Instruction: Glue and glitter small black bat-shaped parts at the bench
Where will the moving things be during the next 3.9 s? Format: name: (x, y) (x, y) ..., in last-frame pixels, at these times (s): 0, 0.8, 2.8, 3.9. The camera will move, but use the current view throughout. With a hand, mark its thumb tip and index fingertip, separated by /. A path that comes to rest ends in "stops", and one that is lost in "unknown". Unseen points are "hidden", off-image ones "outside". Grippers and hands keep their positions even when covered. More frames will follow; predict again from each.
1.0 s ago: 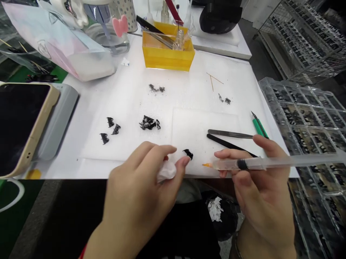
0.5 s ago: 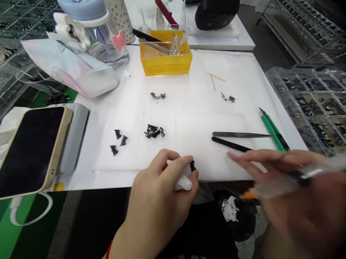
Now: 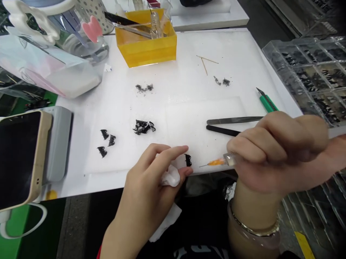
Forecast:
clear syringe with orange needle: (232, 159) (228, 154) hidden (229, 151)
right hand: outside/(308, 158) (328, 134)/(285, 158) unknown

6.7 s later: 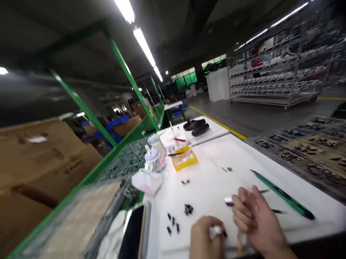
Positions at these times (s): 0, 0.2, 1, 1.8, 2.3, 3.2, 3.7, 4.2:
clear syringe with orange needle: (242, 236) (240, 220) (242, 210) (239, 211) (240, 209) (250, 210) stops
crumpled white tissue: hidden (212, 230) (218, 240) stops
right hand: (249, 184)/(245, 200) (261, 181)/(253, 196) (272, 182)/(255, 197) (268, 183)/(253, 199) (272, 191)/(253, 207) (274, 186)/(257, 194) (272, 187)/(258, 197) (273, 188)/(258, 197)

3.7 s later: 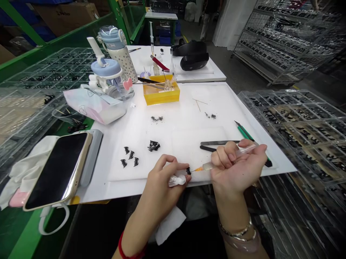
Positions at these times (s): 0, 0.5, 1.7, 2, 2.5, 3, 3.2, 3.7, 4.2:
clear syringe with orange needle: (222, 160) (223, 161) (220, 190) (219, 188) (218, 187) (219, 187) (218, 185) (220, 185) (232, 176)
crumpled white tissue: (177, 181) (177, 181) (143, 168) (148, 149) (140, 138) (186, 171) (179, 158) (183, 170) (185, 177)
small black bat-shaped part: (189, 171) (188, 171) (148, 161) stops
small black bat-shaped part: hidden hidden hidden hidden hidden (193, 175) (184, 162) (190, 168) (191, 171)
left hand: (187, 176)/(190, 168) (187, 177)/(189, 168) (145, 167)/(143, 158) (149, 149)/(147, 149) (138, 139)/(140, 145) (183, 176)/(188, 180) (178, 161)/(181, 166) (181, 171)/(191, 170) (192, 179)/(186, 169)
right hand: (263, 142)/(244, 149) (263, 143)/(244, 150) (249, 141)/(242, 154) (247, 140)/(240, 153) (243, 139)/(240, 154) (244, 138)/(241, 154) (244, 138)/(242, 153) (249, 139)/(244, 153) (272, 137)/(263, 149)

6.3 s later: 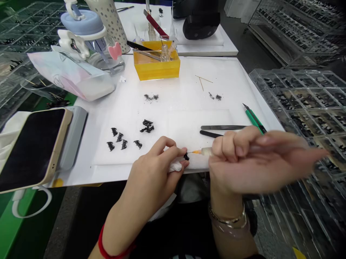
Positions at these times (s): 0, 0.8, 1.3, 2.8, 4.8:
clear syringe with orange needle: (232, 150) (230, 144) (230, 143) (232, 145) (224, 179)
small black bat-shaped part: (186, 156) (186, 157) (187, 157) (187, 157) (130, 128)
right hand: (318, 139)/(261, 159) (292, 121)/(255, 131) (293, 120)/(252, 131) (289, 125)/(253, 133) (281, 121)/(254, 140)

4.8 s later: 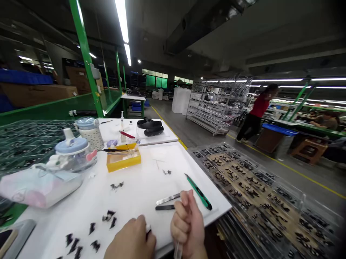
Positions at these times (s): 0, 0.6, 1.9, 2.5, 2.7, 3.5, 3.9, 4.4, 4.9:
clear syringe with orange needle: (178, 248) (188, 218) (183, 213) (183, 212) (159, 230) (185, 215) stops
crumpled white tissue: hidden (150, 240) (147, 249) stops
right hand: (195, 190)/(189, 205) (219, 193)/(204, 203) (206, 191)/(193, 204) (209, 195)/(193, 208) (204, 247)/(179, 252) (210, 193)/(195, 200) stops

